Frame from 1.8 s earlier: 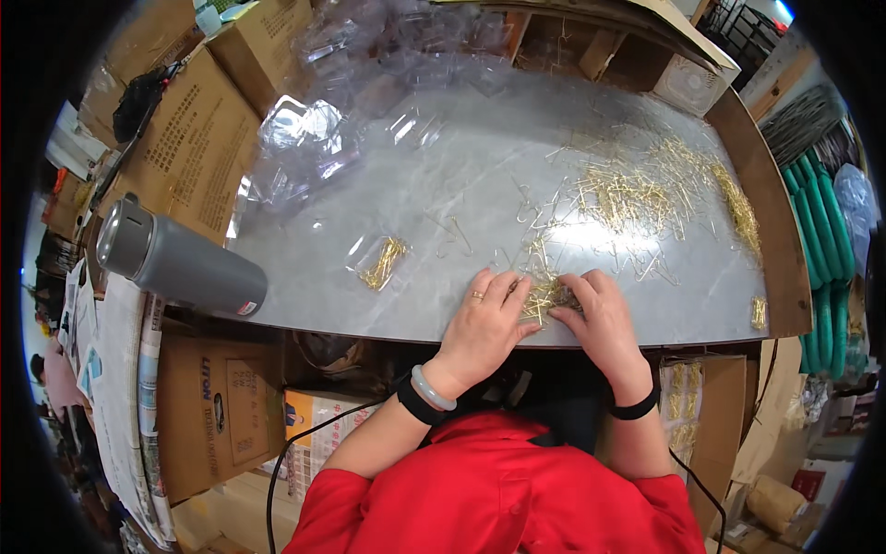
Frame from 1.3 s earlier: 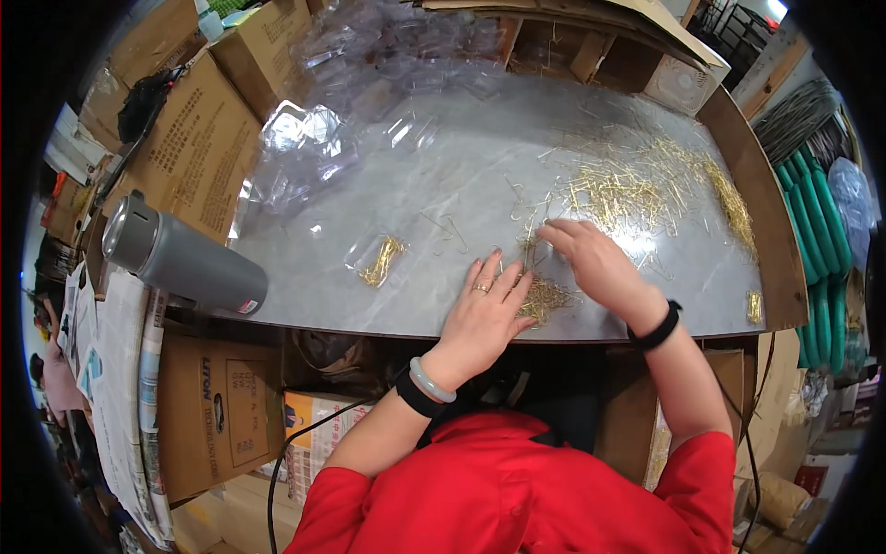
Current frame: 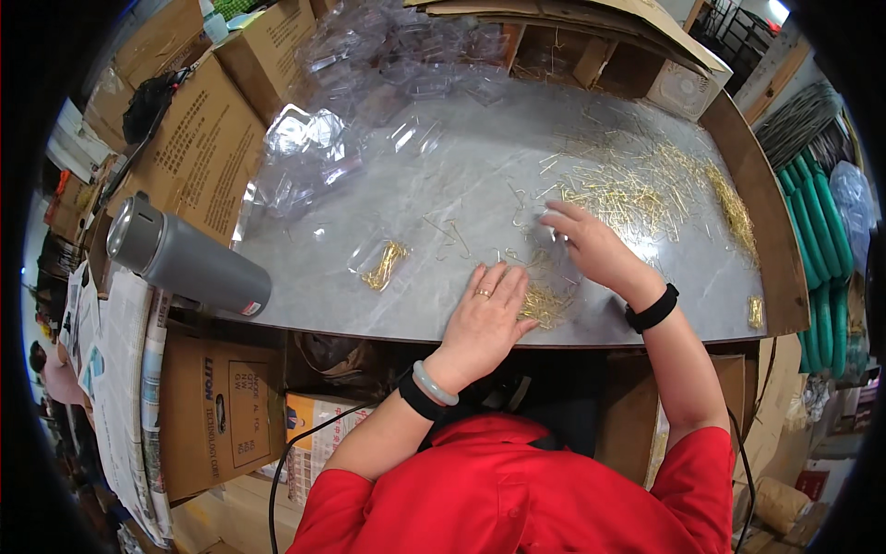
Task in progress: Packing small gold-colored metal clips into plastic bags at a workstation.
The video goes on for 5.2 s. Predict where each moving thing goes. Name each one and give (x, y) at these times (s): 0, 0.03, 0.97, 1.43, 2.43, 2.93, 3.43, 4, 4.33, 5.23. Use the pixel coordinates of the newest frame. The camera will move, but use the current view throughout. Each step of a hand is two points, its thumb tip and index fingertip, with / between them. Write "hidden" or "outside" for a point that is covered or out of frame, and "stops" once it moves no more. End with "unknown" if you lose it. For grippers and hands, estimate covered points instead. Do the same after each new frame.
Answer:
left hand: (530, 323)/(523, 276) (530, 324)/(524, 277) (529, 323)/(527, 280) (529, 322)/(522, 272) (548, 326)/(524, 264) stops
right hand: (567, 237)/(547, 223) (565, 238)/(546, 225) (570, 235)/(570, 229) (544, 240)/(528, 232) (581, 270)/(580, 262) (595, 285)/(583, 267) (597, 247)/(585, 236) (518, 207)/(541, 191) (444, 235)/(487, 196) (560, 228)/(547, 223)

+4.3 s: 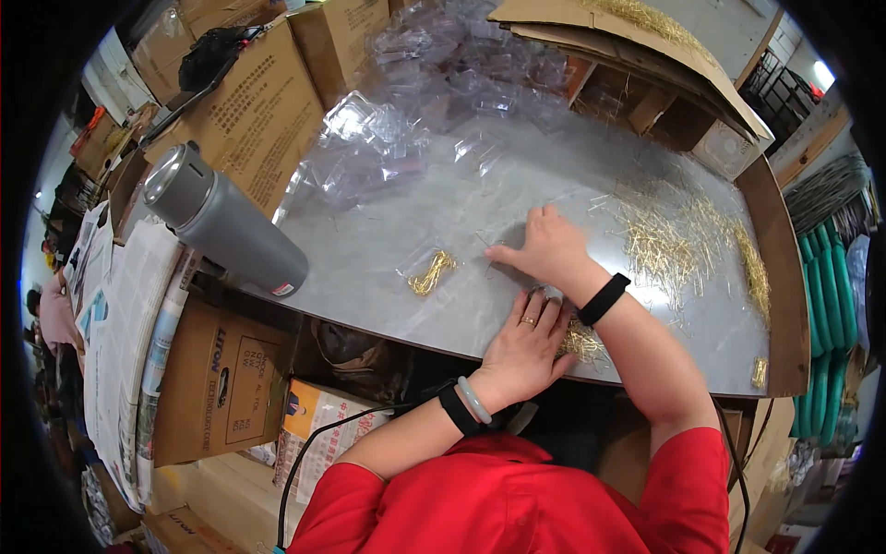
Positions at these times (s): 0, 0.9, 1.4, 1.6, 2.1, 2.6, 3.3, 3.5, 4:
small bunch of gold metal clips: (580, 341) (578, 336) (573, 333) (576, 328) (572, 335) (563, 336) (548, 336) (554, 328) (553, 330)
left hand: (572, 356)/(565, 305) (570, 356)/(562, 295) (565, 354)/(556, 296) (561, 355)/(559, 297) (562, 359)/(574, 299) (552, 356)/(569, 290) (526, 358)/(552, 297) (536, 342)/(548, 294) (509, 339)/(520, 302)
right hand: (493, 253)/(539, 223) (603, 267)/(591, 260) (584, 314)/(568, 298) (596, 332)/(595, 295) (588, 349)/(594, 312) (560, 368)/(576, 312) (556, 360)/(572, 321) (559, 357)/(575, 320) (552, 359)/(570, 310)

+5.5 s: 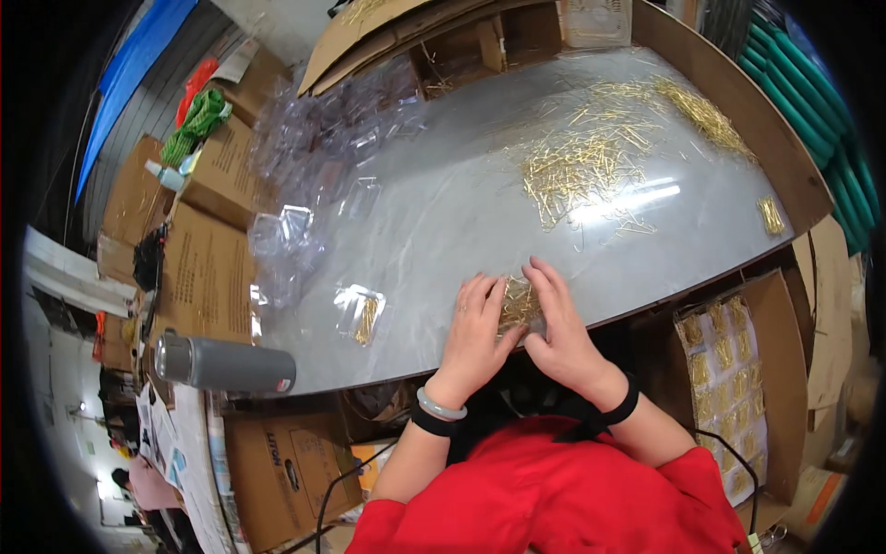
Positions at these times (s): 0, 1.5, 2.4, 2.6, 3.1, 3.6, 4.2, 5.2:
small bunch of gold metal clips: (518, 302) (492, 300) (497, 304) (501, 306) (501, 302) (499, 290) (502, 289) (521, 283)
left hand: (523, 329)/(503, 283) (514, 364)/(511, 348) (508, 351)/(501, 341) (503, 353)/(500, 347) (480, 313)/(472, 311) (497, 328)/(484, 304) (534, 341)/(485, 278) (549, 324)/(502, 268)
right hand: (532, 329)/(528, 269) (521, 310)/(515, 279) (536, 329)/(522, 292) (540, 329)/(528, 289) (534, 337)/(528, 286) (537, 342)/(531, 284) (543, 341)/(523, 307) (567, 269)/(551, 255)

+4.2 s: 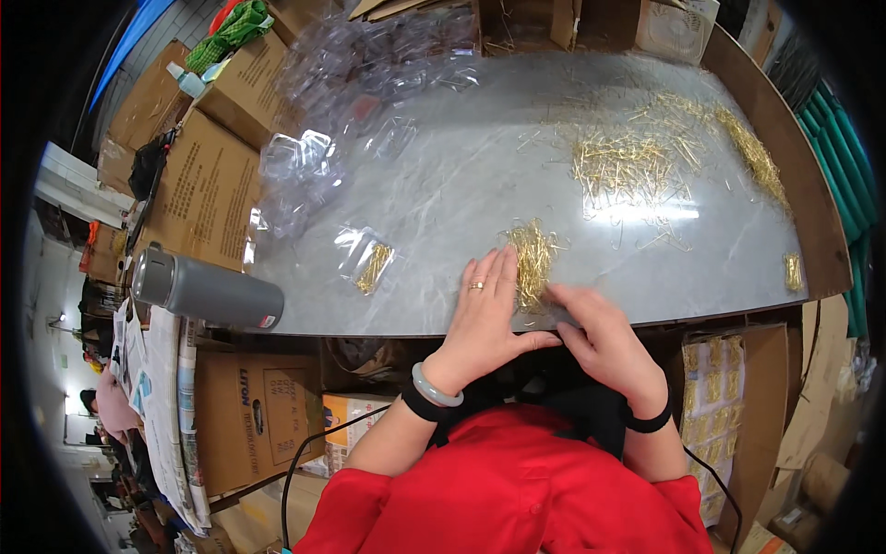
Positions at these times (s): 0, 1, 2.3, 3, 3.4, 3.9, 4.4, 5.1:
small bunch of gold metal clips: (529, 266) (548, 265) (551, 274) stops
left hand: (547, 328)/(513, 250) (567, 314)/(533, 245) (563, 302)/(533, 245) (556, 304)/(541, 250) stops
right hand: (559, 331)/(548, 291) (600, 263)/(587, 244) (568, 241)/(561, 235) (577, 280)/(572, 272) (571, 254)/(564, 242) (589, 271)/(587, 261) (560, 246)/(556, 239) (580, 281)/(579, 260)

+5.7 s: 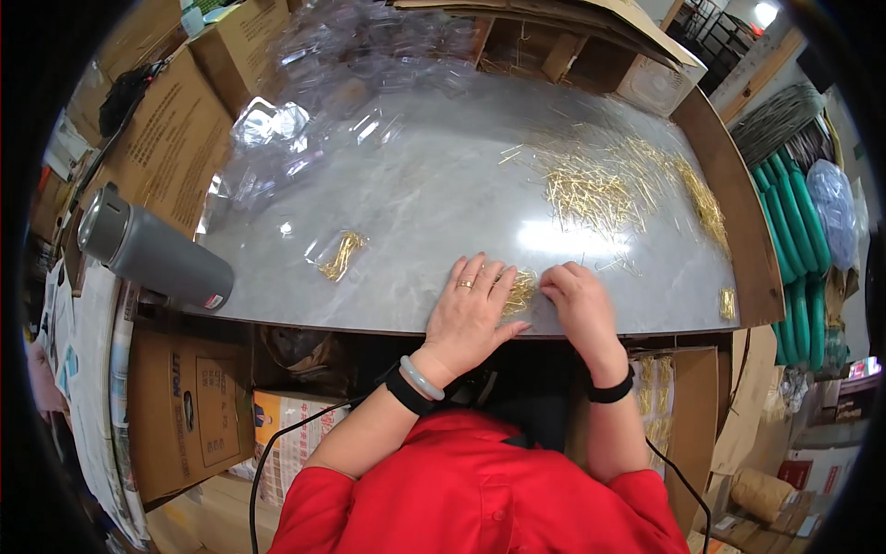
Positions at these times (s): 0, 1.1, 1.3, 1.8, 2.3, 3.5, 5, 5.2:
small bunch of gold metal clips: (518, 291) (484, 290) (487, 282) (493, 281) (493, 288) (502, 290) (516, 299) (511, 298)
left hand: (519, 325)/(509, 265) (503, 334)/(472, 247) (472, 345)/(447, 298) (490, 328)/(471, 278) (478, 307)/(479, 263) (482, 316)/(482, 264) (504, 326)/(506, 276) (504, 326)/(508, 278)
right hand: (546, 287)/(546, 284) (502, 302)/(499, 272) (508, 292)/(508, 268) (504, 319)/(512, 269) (510, 314)/(512, 271) (511, 313)/(522, 267) (522, 325)/(536, 259) (545, 323)/(550, 284)

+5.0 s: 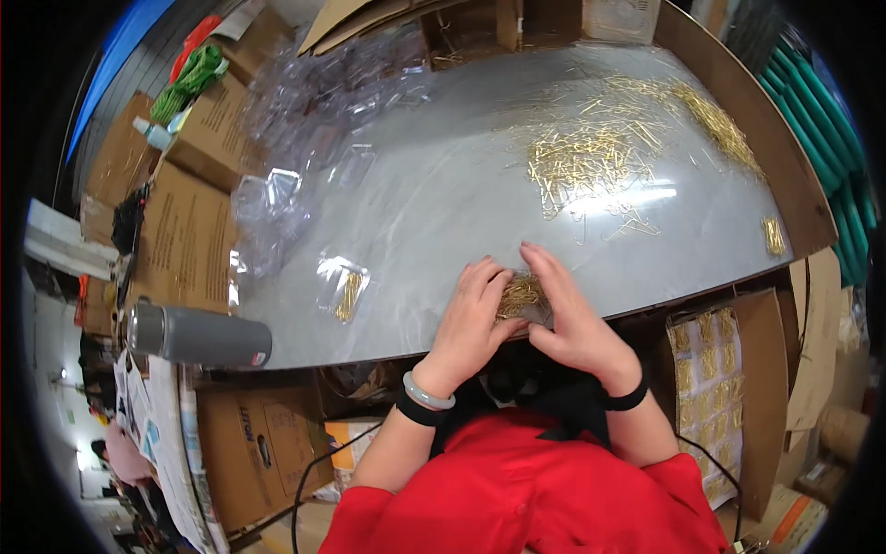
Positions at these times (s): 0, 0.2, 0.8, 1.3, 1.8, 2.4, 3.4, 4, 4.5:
small bunch of gold metal clips: (521, 295) (518, 295) (514, 291) (512, 293) (514, 297) (515, 298) (510, 302) (507, 298) (485, 306)
left hand: (520, 323)/(508, 273) (518, 324)/(508, 275) (515, 320)/(502, 267) (515, 321)/(504, 269) (515, 323)/(504, 270) (515, 324)/(502, 270) (515, 323)/(506, 273) (514, 324)/(495, 262) (492, 336)/(464, 264)
right hand: (532, 322)/(524, 251) (559, 313)/(551, 271) (535, 297)/(536, 272) (536, 302)/(534, 276) (560, 288)/(552, 258) (570, 301)/(567, 278) (553, 279)/(537, 239) (525, 303)/(513, 268) (510, 316)/(504, 285)

